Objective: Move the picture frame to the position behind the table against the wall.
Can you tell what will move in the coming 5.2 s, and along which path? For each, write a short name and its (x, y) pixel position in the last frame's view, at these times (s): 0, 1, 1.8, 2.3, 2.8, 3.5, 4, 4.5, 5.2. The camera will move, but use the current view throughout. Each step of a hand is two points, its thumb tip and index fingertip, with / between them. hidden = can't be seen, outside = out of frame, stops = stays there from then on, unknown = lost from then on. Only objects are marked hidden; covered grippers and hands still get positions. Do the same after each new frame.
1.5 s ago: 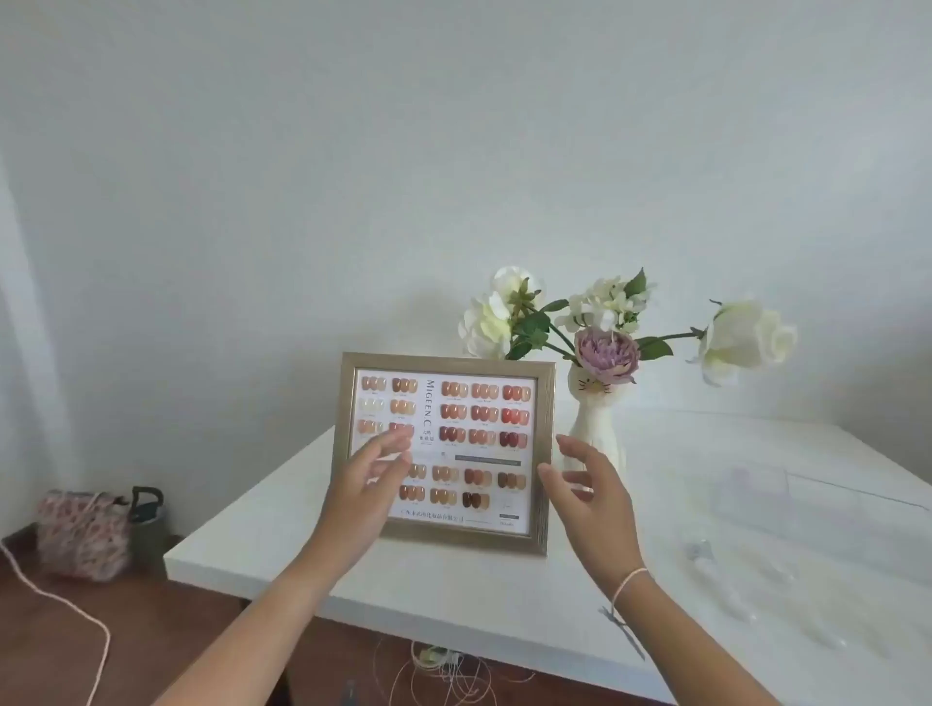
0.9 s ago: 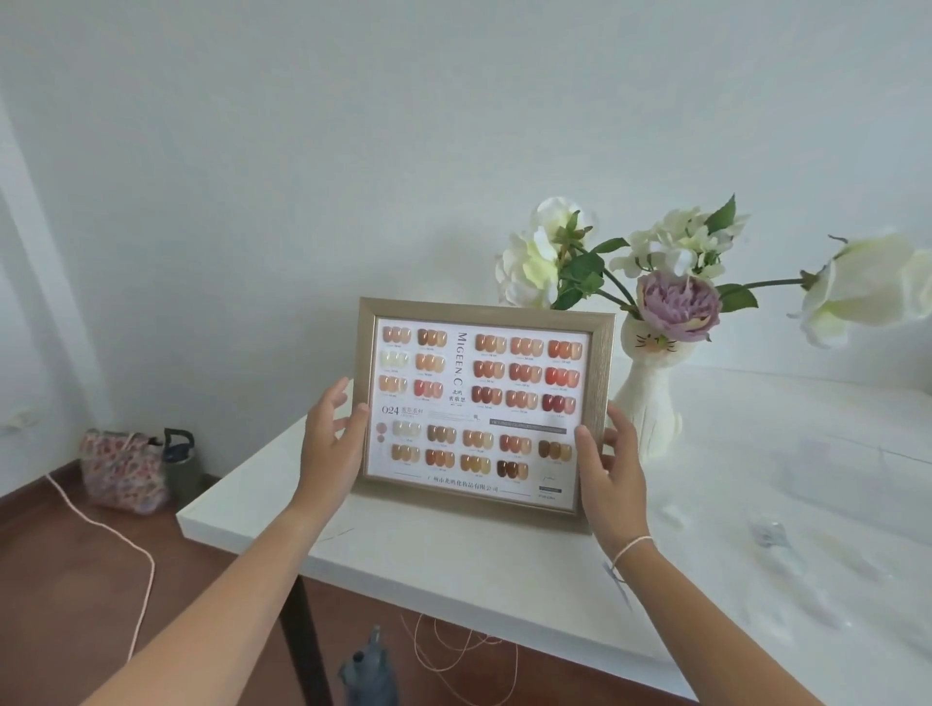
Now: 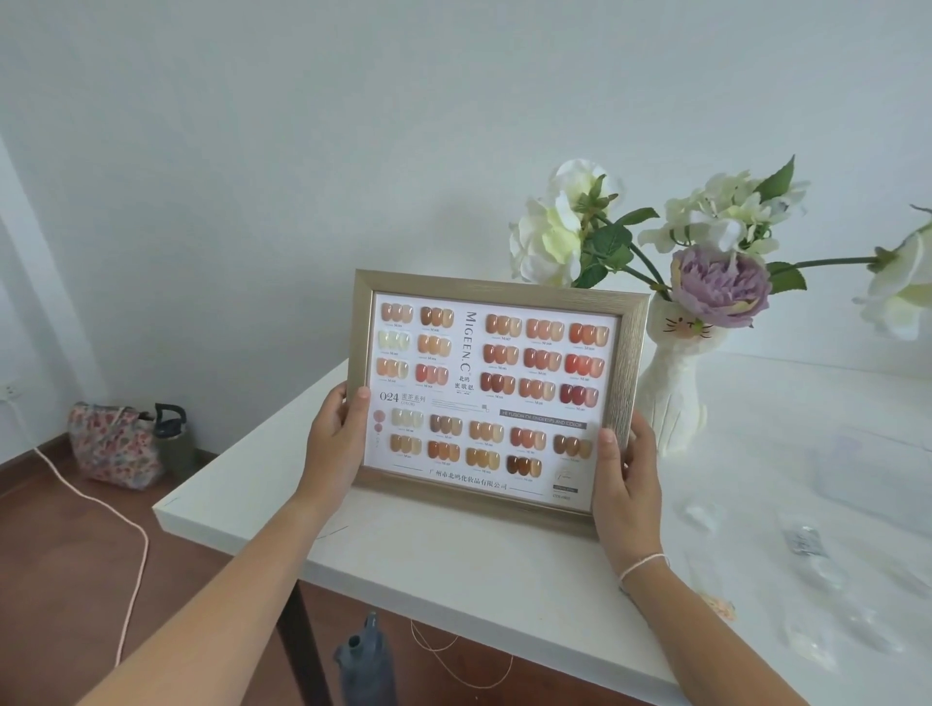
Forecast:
gold picture frame with nail color chart: (492, 397) (362, 337) (434, 310) (474, 309) (481, 309) stops
left hand: (363, 388)/(378, 382) (253, 349)/(263, 344) (348, 317)/(351, 316) (396, 315)/(399, 313) (401, 319)/(406, 311) (406, 322)/(417, 308) (406, 321)/(416, 307) (406, 321)/(413, 307) (391, 336)/(383, 326)
right hand: (603, 433)/(609, 403) (467, 338)/(468, 322) (515, 314)/(520, 304) (554, 318)/(556, 309) (558, 335)/(558, 327) (565, 340)/(564, 333) (564, 339)/(566, 328) (563, 338)/(566, 327) (566, 350)/(583, 339)

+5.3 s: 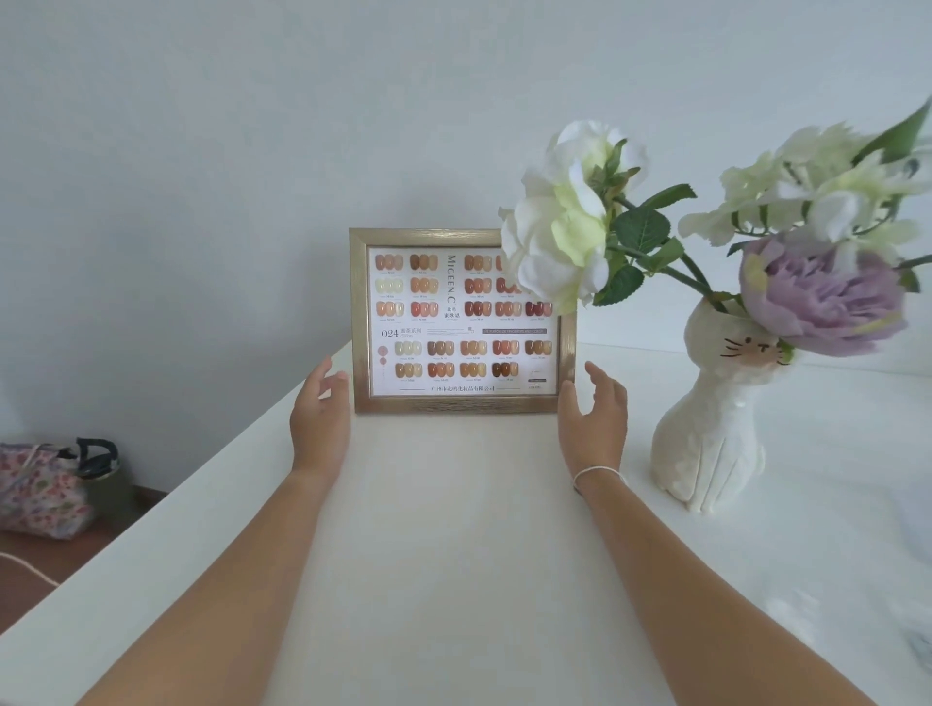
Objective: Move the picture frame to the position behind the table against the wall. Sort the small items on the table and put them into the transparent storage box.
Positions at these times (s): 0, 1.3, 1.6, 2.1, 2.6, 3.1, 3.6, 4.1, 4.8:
small bag of pale silver decorations: hidden (783, 605) (783, 605) (777, 583) (786, 581) (894, 535) outside outside hidden
left hand: (339, 374)/(331, 357) (679, 549)/(680, 511) (798, 592)/(805, 560) (808, 600)/(801, 578) (794, 590)/(798, 581) (895, 508)/(913, 519) outside outside (860, 575)/(888, 563)
right hand: (571, 384)/(586, 364) (920, 646)/(886, 584) outside/(918, 573) (926, 644)/(875, 586) outside outside outside outside outside

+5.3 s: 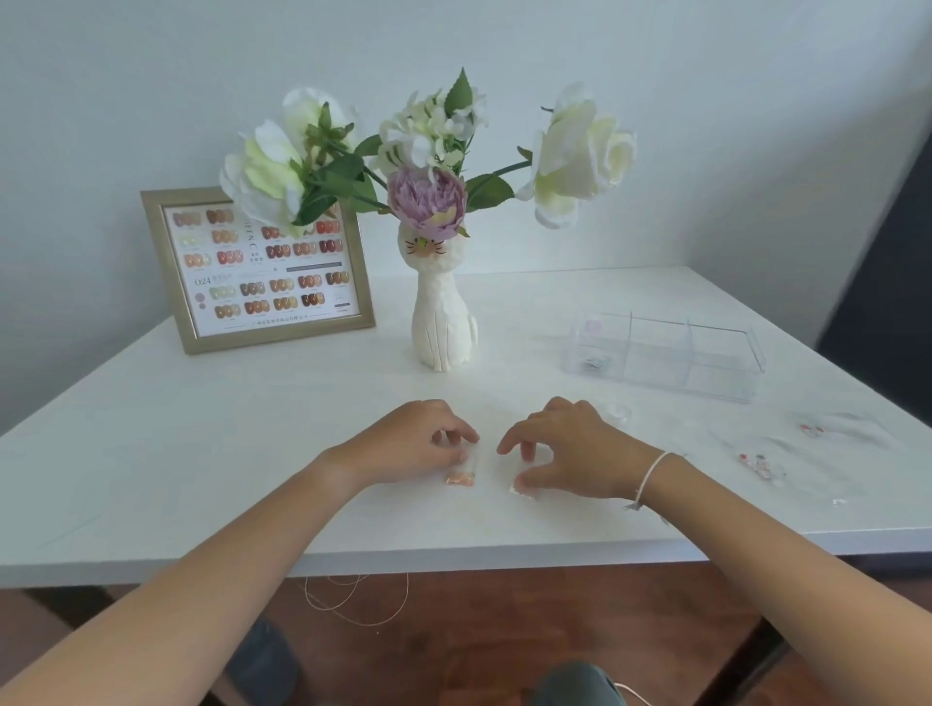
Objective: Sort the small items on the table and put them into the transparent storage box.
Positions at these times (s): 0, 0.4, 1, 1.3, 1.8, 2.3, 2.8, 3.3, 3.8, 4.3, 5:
small bag of orange decorations: (460, 476) (454, 473) (525, 399) (554, 363) (567, 330) (576, 322) (584, 319) (592, 343) stops
small bag of white decorations: (523, 485) (531, 439) (622, 306) (617, 319) (598, 327) (598, 350) hidden hidden hidden hidden hidden
small round clear jar: (616, 415) (616, 415) (616, 415) (616, 415) (616, 415) (616, 415) (616, 415) (616, 415) (616, 415) (616, 415) (640, 384)
left hand: (467, 448)/(482, 442) (466, 444)/(476, 451) (522, 367)/(528, 369) (559, 331)/(567, 332) (566, 299)/(575, 300) (577, 292)/(587, 293) (579, 289)/(589, 288) (591, 305)/(605, 307) (581, 323)/(594, 313) (549, 400)/(568, 396) (552, 443)/(559, 434)
right hand: (506, 478)/(490, 448) (521, 439)/(512, 438) (630, 301)/(612, 298) (617, 316)/(595, 305) (598, 332)/(582, 305) (606, 319)/(593, 308) (612, 318)/(616, 325) (649, 314)/(651, 323) (670, 332)/(668, 340) (611, 414)/(606, 399) (634, 389)/(630, 381)

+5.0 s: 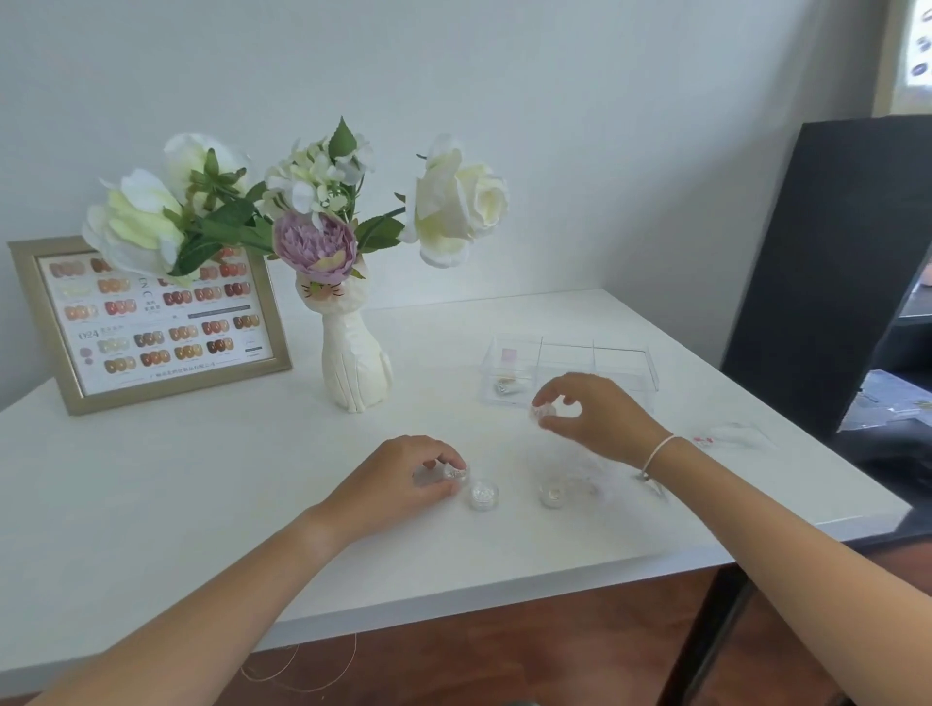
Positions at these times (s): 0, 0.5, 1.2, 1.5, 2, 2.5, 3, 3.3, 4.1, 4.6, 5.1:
small round clear jar: (543, 412) (579, 343) (579, 365) (578, 373) stops
small round clear jar: (453, 472) (479, 417) (545, 345) (550, 346) (555, 367) stops
small round clear jar: (553, 495) (553, 495) (553, 495) (553, 495) (553, 495) (553, 495) (553, 495) (553, 495) (573, 355) (575, 380) (578, 382)
small round clear jar: (482, 495) (482, 495) (482, 495) (482, 495) (482, 495) (482, 495) (482, 495) (482, 495) (486, 491) (514, 434) (550, 354)
left hand: (460, 481)/(467, 471) (486, 424)/(490, 416) (551, 346)/(552, 342) (555, 348)/(554, 345) (557, 362)/(558, 358) (561, 358)/(559, 355) (529, 378)/(533, 377) (500, 463)/(504, 456) (495, 502)/(502, 489) (519, 444)/(527, 431) (555, 358)/(558, 352)
right hand: (538, 417)/(533, 410) (572, 343)/(574, 342) (574, 368)/(579, 361) (578, 343)/(579, 348) (600, 339)/(596, 341) (589, 353)/(583, 354) (546, 438)/(545, 429) (543, 501)/(534, 475) (568, 357)/(571, 351) (575, 381)/(578, 377) (576, 378)/(579, 376)

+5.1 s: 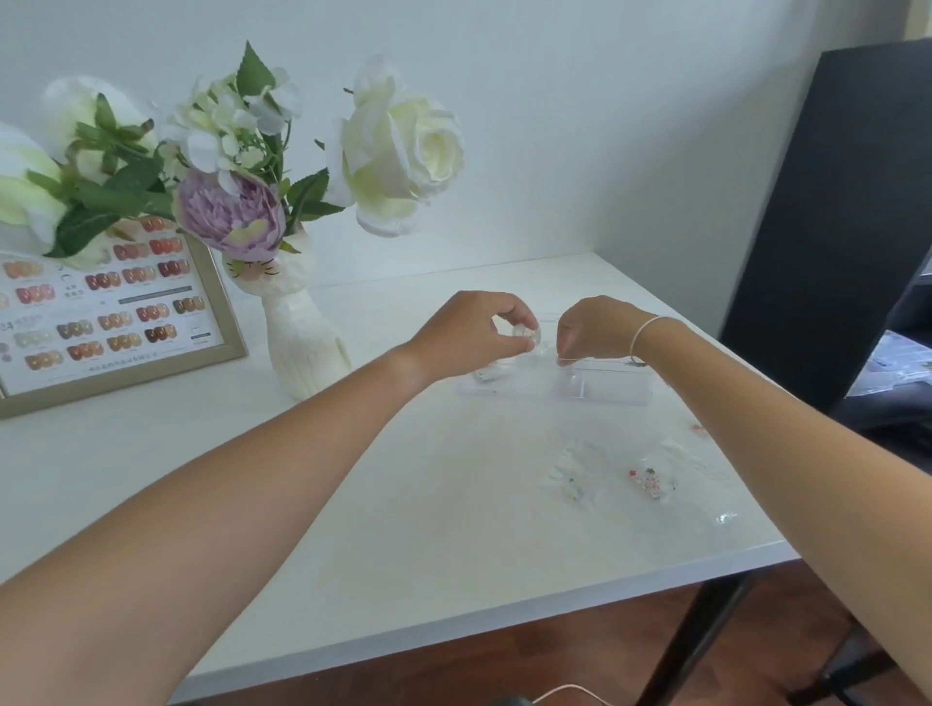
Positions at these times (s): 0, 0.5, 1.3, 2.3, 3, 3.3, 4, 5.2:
small round clear jar: (526, 336) (541, 355) (539, 377) stops
clear bag of red and mixed charms: (660, 483) (660, 483) (660, 483) (667, 474) (675, 418) (648, 318) (622, 340) (613, 377)
clear bag of tiny charms: (571, 479) (571, 479) (571, 479) (581, 474) (570, 477) (562, 477) (544, 449) (605, 316)
left hand: (533, 340)/(536, 332) (543, 353)/(544, 346) (544, 350)/(545, 345) (591, 460)/(604, 435) (561, 447)/(572, 446) (557, 445)/(571, 445) (547, 408)/(558, 410) (589, 282)/(604, 282)
right hand: (560, 359)/(563, 356) (600, 334)/(607, 342) (608, 346)/(613, 354) (639, 488)/(628, 464) (637, 383)/(647, 382) (640, 275)/(640, 273) (617, 295)/(598, 302) (694, 434)/(694, 415)

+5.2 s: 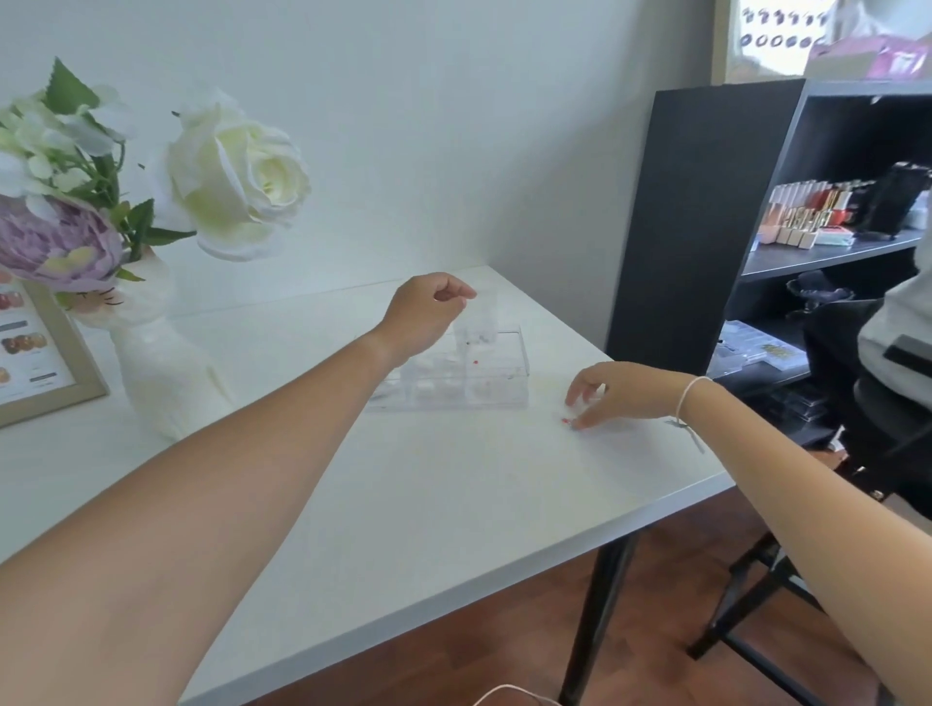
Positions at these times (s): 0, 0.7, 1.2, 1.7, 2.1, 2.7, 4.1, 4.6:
transparent storage box: (440, 371) (440, 371) (440, 371) (440, 371) (440, 371) (440, 371) (436, 366) (426, 337)
small round clear jar: (447, 387) (447, 387) (447, 387) (447, 387) (447, 387) (447, 387) (450, 383) (436, 348)
small round clear jar: (421, 388) (421, 388) (421, 388) (421, 388) (421, 388) (421, 388) (422, 386) (415, 349)
clear bag of tiny charms: (478, 326) (488, 333) (492, 359) hidden hidden hidden hidden hidden
clear bag with red charms: (580, 418) (581, 399) (558, 330) (515, 315) (505, 316) (492, 354) (486, 349) (472, 324)
left hand: (461, 296)/(475, 295) (469, 306)/(484, 302) (468, 327)/(486, 322) (389, 330)/(407, 310) (357, 365)/(352, 338) (366, 372)/(345, 343) (371, 379)/(343, 344) (364, 347)/(339, 327)
right hand: (564, 427)/(565, 409) (571, 389)/(579, 378) (559, 311)/(564, 304) (524, 292)/(527, 269) (516, 298)/(520, 277) (498, 313)/(497, 322) (485, 376)/(521, 328) (475, 341)/(503, 305)

